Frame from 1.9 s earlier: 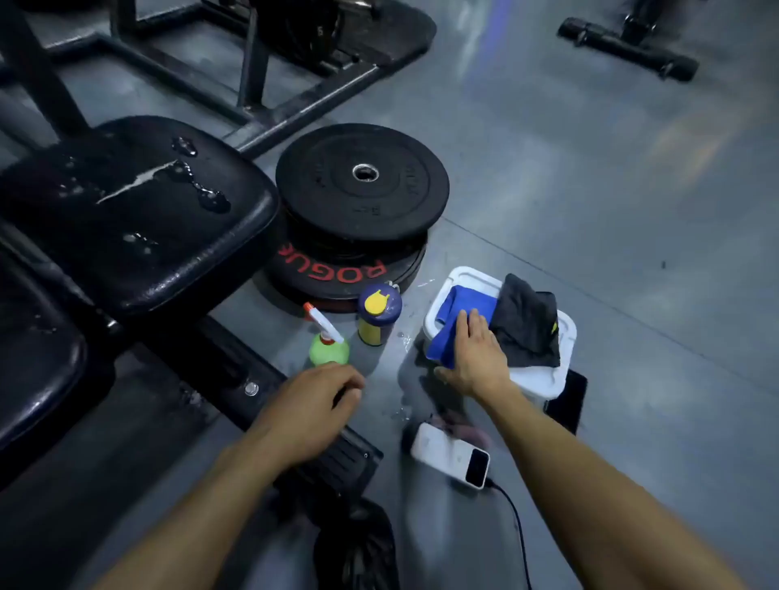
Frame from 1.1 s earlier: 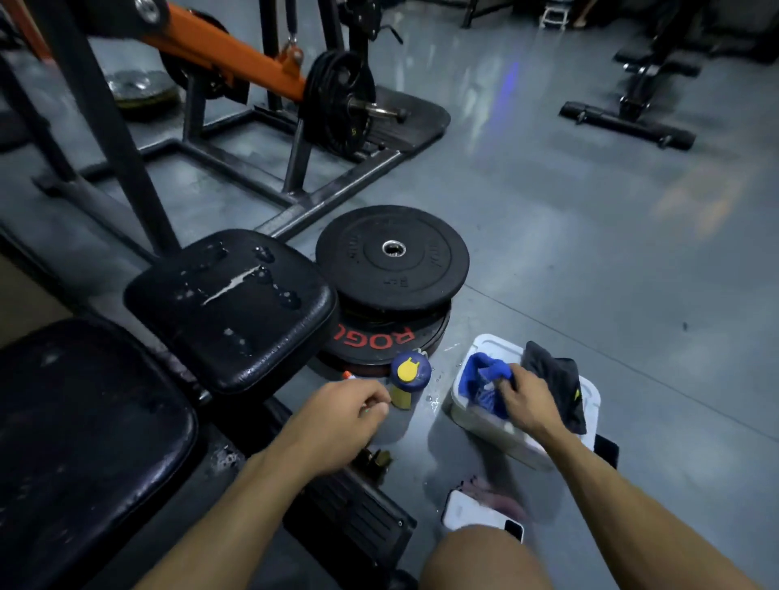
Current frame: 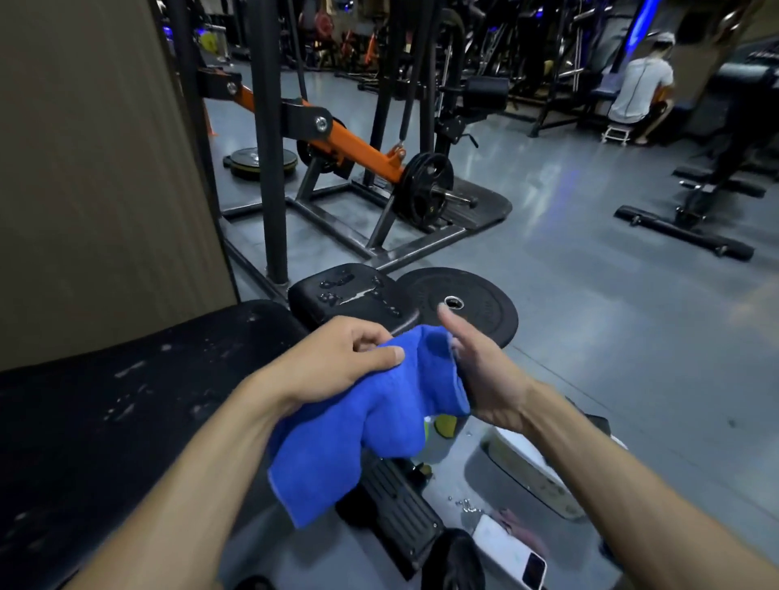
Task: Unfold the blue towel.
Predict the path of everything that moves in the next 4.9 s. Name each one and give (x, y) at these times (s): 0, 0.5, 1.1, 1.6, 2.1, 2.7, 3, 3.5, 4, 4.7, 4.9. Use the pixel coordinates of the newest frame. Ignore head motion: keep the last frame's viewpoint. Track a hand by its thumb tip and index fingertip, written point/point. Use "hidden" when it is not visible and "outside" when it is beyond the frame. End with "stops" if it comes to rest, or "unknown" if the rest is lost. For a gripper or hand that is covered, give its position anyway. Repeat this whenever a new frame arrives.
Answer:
blue towel: (371, 414) (433, 334) (443, 339) (450, 328) (433, 292) (431, 251) (446, 262) (454, 278) (455, 298) (428, 319) (405, 332)
left hand: (404, 351)/(396, 369) (426, 354)/(427, 346) (380, 378)/(377, 382) (388, 337)/(398, 344) (374, 337)/(393, 343) (409, 374)/(423, 365) (399, 370)/(415, 362) (371, 365)/(401, 353) (371, 323)/(389, 326) (348, 302)/(351, 302) (371, 297)/(356, 300)
right hand: (430, 321)/(398, 351) (452, 263)/(448, 287) (503, 263)/(495, 286) (500, 246)/(475, 265) (478, 222)/(457, 236) (476, 197)/(452, 205) (494, 206)/(469, 216) (504, 209)/(485, 219) (508, 224)/(489, 238) (496, 284)/(485, 302) (440, 303)/(428, 317)

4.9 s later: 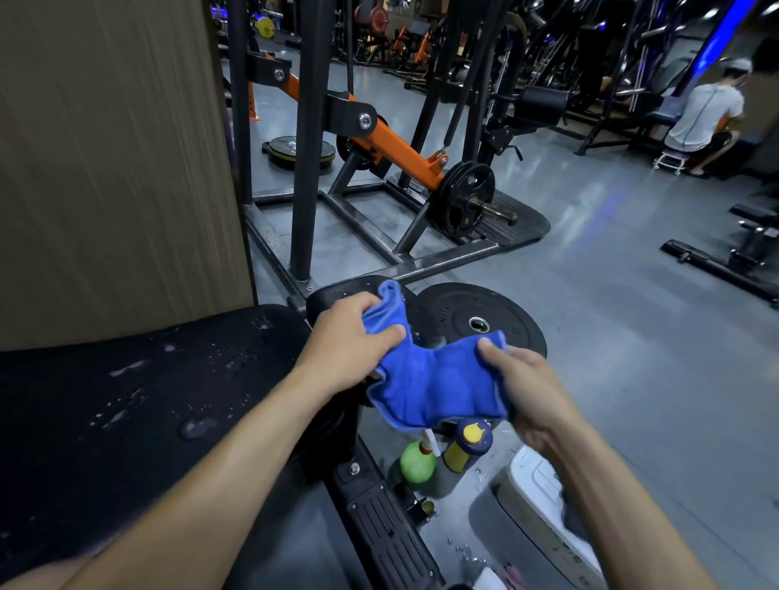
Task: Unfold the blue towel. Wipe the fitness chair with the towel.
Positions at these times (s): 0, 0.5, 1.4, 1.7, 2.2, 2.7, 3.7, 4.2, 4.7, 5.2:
blue towel: (432, 375) (434, 358) (451, 369) (438, 367) (512, 331) (459, 323) (438, 317) (432, 325) (386, 368) (403, 337)
left hand: (399, 330)/(382, 330) (441, 362)/(446, 343) (378, 331)/(384, 317) (411, 327)/(415, 336) (364, 319)/(368, 321) (346, 359)/(353, 353) (335, 375)/(325, 353) (334, 376)/(325, 355) (329, 376)/(322, 356) (320, 380)/(318, 355)
right hand: (477, 345)/(461, 359) (447, 313)/(410, 333) (481, 335)/(464, 336) (476, 332)/(445, 344) (512, 316)/(510, 313) (453, 319)/(464, 317) (426, 310)/(427, 317) (397, 346)/(402, 312) (361, 414)/(350, 359) (388, 360)/(377, 325)

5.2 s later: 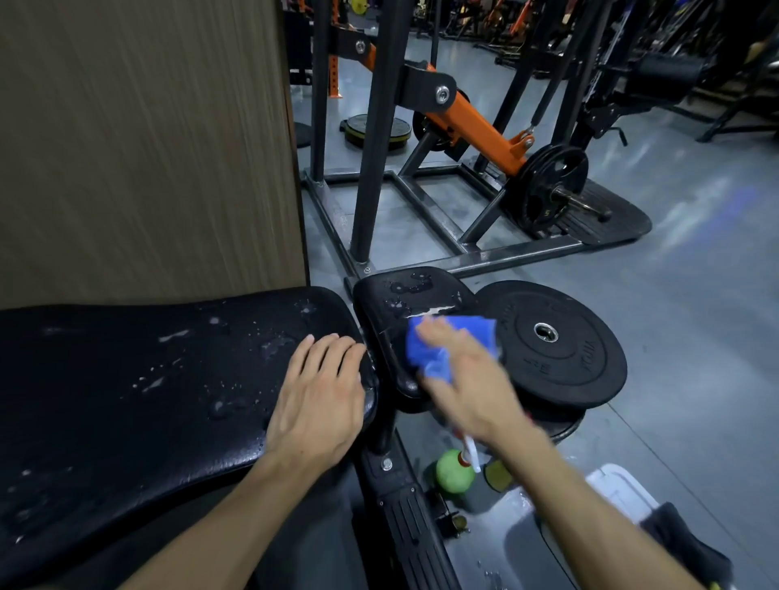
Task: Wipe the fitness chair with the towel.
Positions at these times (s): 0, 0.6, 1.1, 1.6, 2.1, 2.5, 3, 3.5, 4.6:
blue towel: (450, 343) (445, 360) (451, 348) (466, 342) (443, 333) (424, 315) (407, 309) (372, 300) (462, 304)
right hand: (429, 368)/(424, 325) (388, 385)/(433, 329) (416, 364)/(437, 311) (433, 361)/(447, 315) (432, 352)/(423, 304) (418, 329)/(404, 285) (409, 312)/(382, 284) (363, 308)/(345, 295) (462, 301)/(460, 275)

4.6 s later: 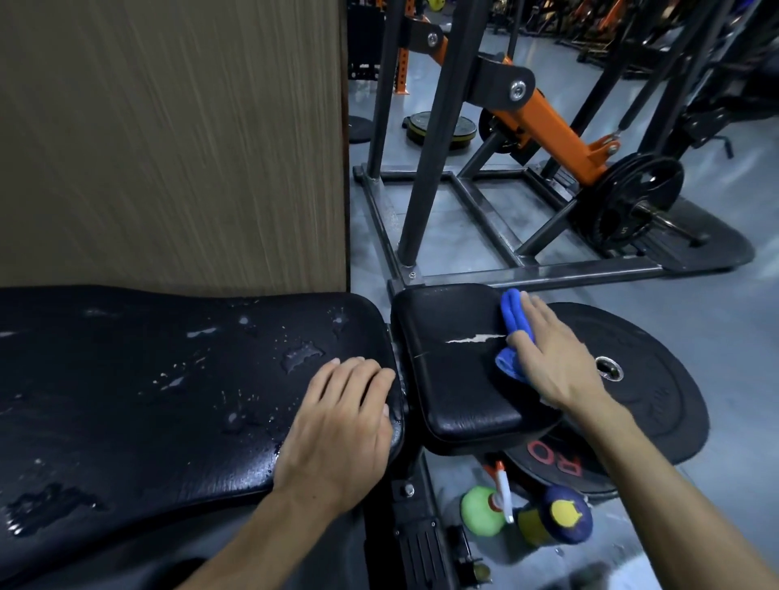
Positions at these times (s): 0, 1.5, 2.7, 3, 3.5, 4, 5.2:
blue towel: (516, 335) (487, 388) (317, 399) (320, 389) (251, 446) (214, 436) (241, 352)
left hand: (379, 409)/(383, 375) (329, 399)/(348, 358) (224, 413)/(246, 355) (226, 405)/(256, 357) (169, 431)/(192, 395) (153, 473)/(162, 419) (172, 452)/(174, 402)
right hand: (517, 333)/(517, 300) (471, 370)/(451, 336) (306, 439)/(292, 375) (310, 414)/(305, 359) (230, 500)/(234, 415) (180, 473)/(198, 392) (215, 368)/(219, 311)

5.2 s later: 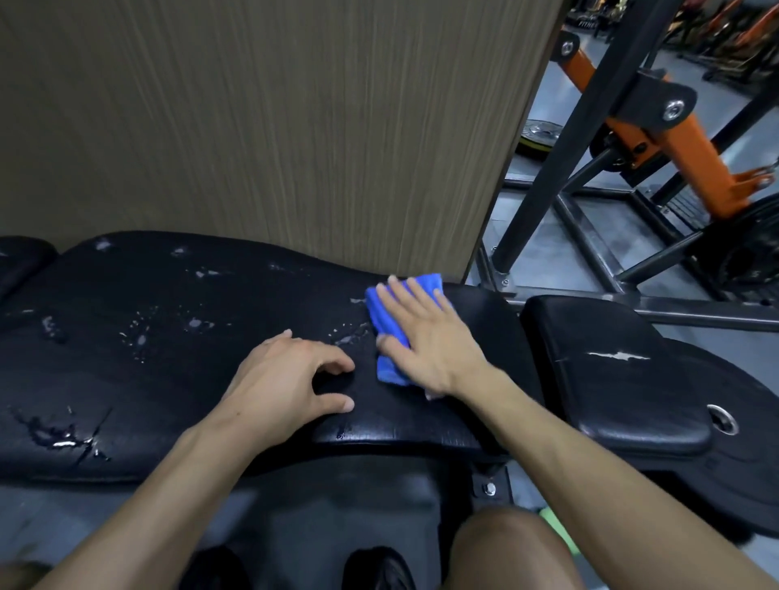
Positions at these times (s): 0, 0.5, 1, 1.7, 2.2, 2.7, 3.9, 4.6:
blue towel: (404, 325) (388, 305) (348, 314) (393, 305) (428, 347) (446, 394) (287, 422) (277, 421)
left hand: (358, 396)/(355, 356) (359, 390)/(359, 354) (338, 388)/(355, 360) (257, 373)/(279, 364) (226, 382)/(251, 375) (229, 400)/(264, 391) (129, 542)/(160, 459) (91, 544)/(143, 458)
right hand: (384, 334)/(387, 285) (369, 309)/(368, 266) (338, 332)/(325, 284) (378, 303)/(374, 266) (410, 350)/(417, 302) (423, 404)/(439, 351) (211, 476)/(260, 379) (252, 428)/(278, 359)

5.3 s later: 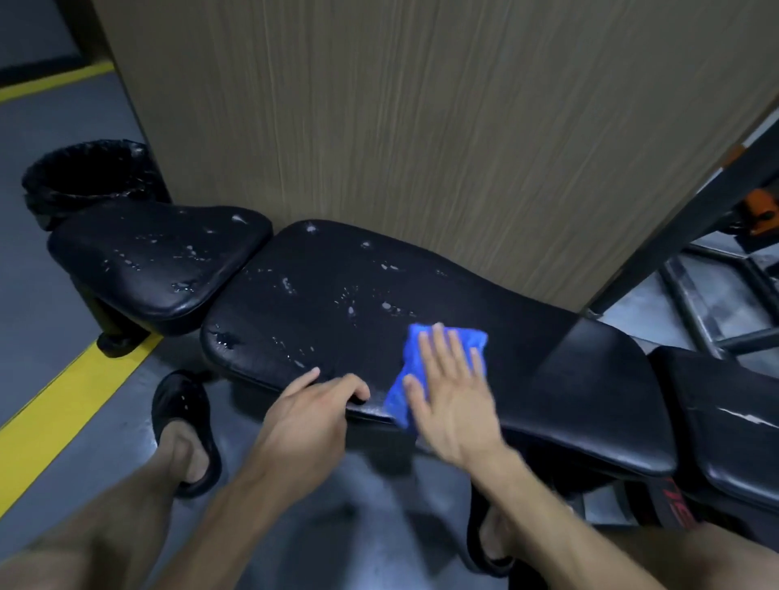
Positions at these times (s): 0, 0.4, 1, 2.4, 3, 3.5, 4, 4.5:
blue towel: (435, 370) (465, 327) (434, 322) (414, 299) (414, 276) (401, 293) (394, 296) (392, 327)
left hand: (327, 414)/(366, 394) (351, 390)/(389, 376) (384, 377)/(397, 369) (378, 377)/(383, 374) (366, 376)/(375, 374) (360, 382)/(369, 377) (276, 337)/(286, 336) (253, 342)/(259, 337)
right hand: (415, 378)/(431, 335) (445, 324)/(465, 294) (427, 326)/(429, 288) (408, 310)/(400, 272) (405, 270)/(400, 244) (408, 299)/(389, 266) (389, 295)/(383, 264) (382, 332)/(382, 290)

